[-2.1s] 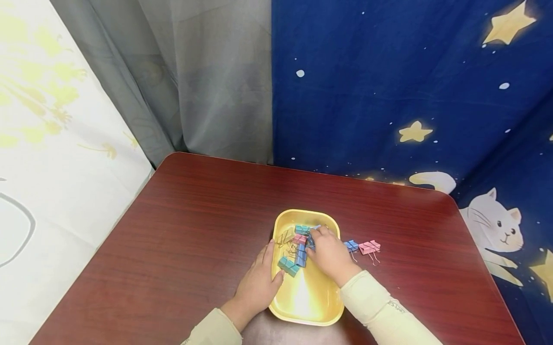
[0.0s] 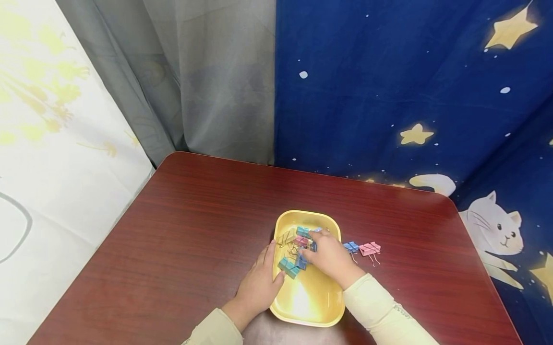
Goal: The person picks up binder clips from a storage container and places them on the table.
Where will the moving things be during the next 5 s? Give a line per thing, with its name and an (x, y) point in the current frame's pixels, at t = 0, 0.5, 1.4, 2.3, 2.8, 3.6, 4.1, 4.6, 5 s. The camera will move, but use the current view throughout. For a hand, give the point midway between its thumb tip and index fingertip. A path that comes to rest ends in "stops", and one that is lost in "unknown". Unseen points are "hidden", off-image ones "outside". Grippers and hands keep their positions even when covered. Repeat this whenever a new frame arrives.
blue binder clip: (313, 246) (311, 244) (320, 240) (342, 242) (361, 240) (387, 240) (392, 244) stops
right hand: (300, 243) (298, 242) (308, 238) (341, 234) (361, 232) (384, 234) (389, 239) stops

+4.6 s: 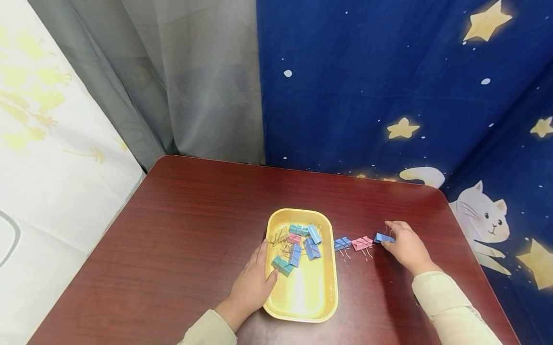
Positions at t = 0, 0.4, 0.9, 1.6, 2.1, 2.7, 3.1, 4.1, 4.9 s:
blue binder clip: (384, 239) (385, 239) (386, 241) (386, 245) (385, 248) (383, 251) (385, 249) (384, 246) hidden
right hand: (381, 234) (382, 234) (382, 237) (382, 242) (383, 247) (380, 254) (381, 252) (378, 242) (362, 222)

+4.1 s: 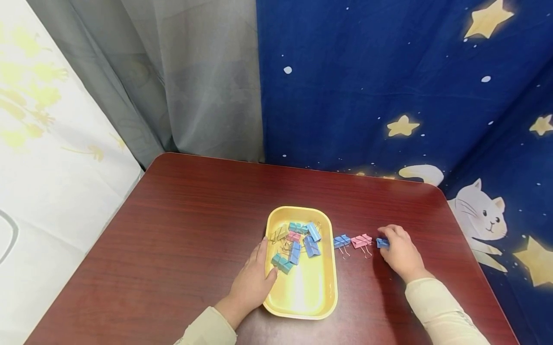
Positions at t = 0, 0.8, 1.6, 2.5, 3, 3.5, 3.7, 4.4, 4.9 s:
right hand: (378, 239) (361, 220) (328, 217) (308, 229) stops

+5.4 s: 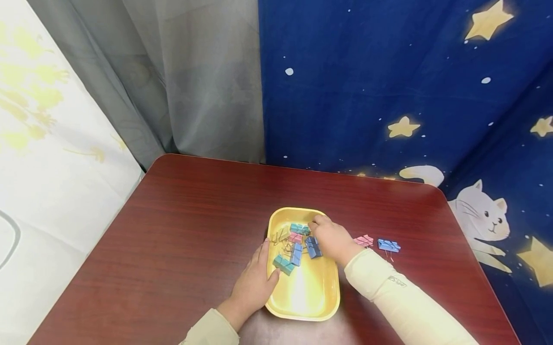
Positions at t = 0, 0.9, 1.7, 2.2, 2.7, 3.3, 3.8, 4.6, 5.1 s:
blue binder clip: hidden (331, 227) (362, 219) (382, 222) (401, 229) (410, 240) (412, 248) stops
right hand: (311, 231) (324, 224) (357, 217) (377, 221) (397, 231) (409, 244) (412, 255) (408, 254) (406, 249)

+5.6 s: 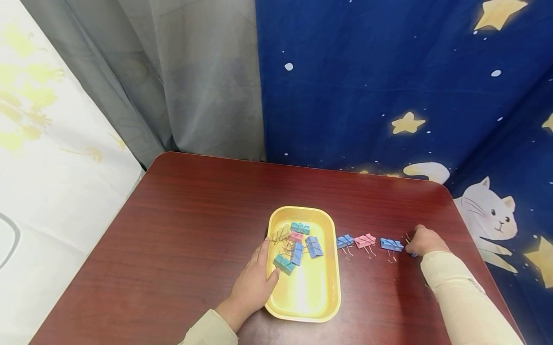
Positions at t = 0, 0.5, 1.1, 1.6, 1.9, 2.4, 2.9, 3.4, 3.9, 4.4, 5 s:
right hand: (411, 243) (410, 244) (409, 228) (394, 213) (381, 208) (358, 207) (331, 211) unknown

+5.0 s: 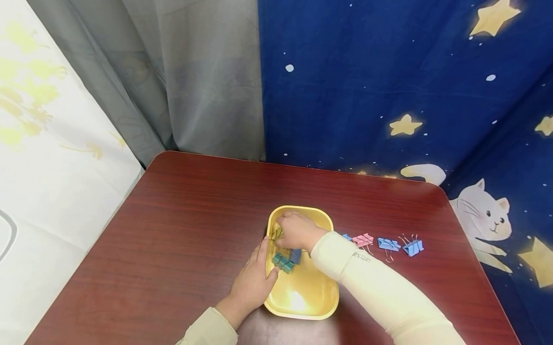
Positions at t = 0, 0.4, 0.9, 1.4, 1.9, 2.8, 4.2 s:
yellow binder clip: (276, 231) (275, 233) (273, 235) (273, 234) (274, 230) (278, 226) (318, 209)
right hand: (272, 233) (273, 242) (272, 243) (272, 243) (268, 237) (269, 230) (309, 213)

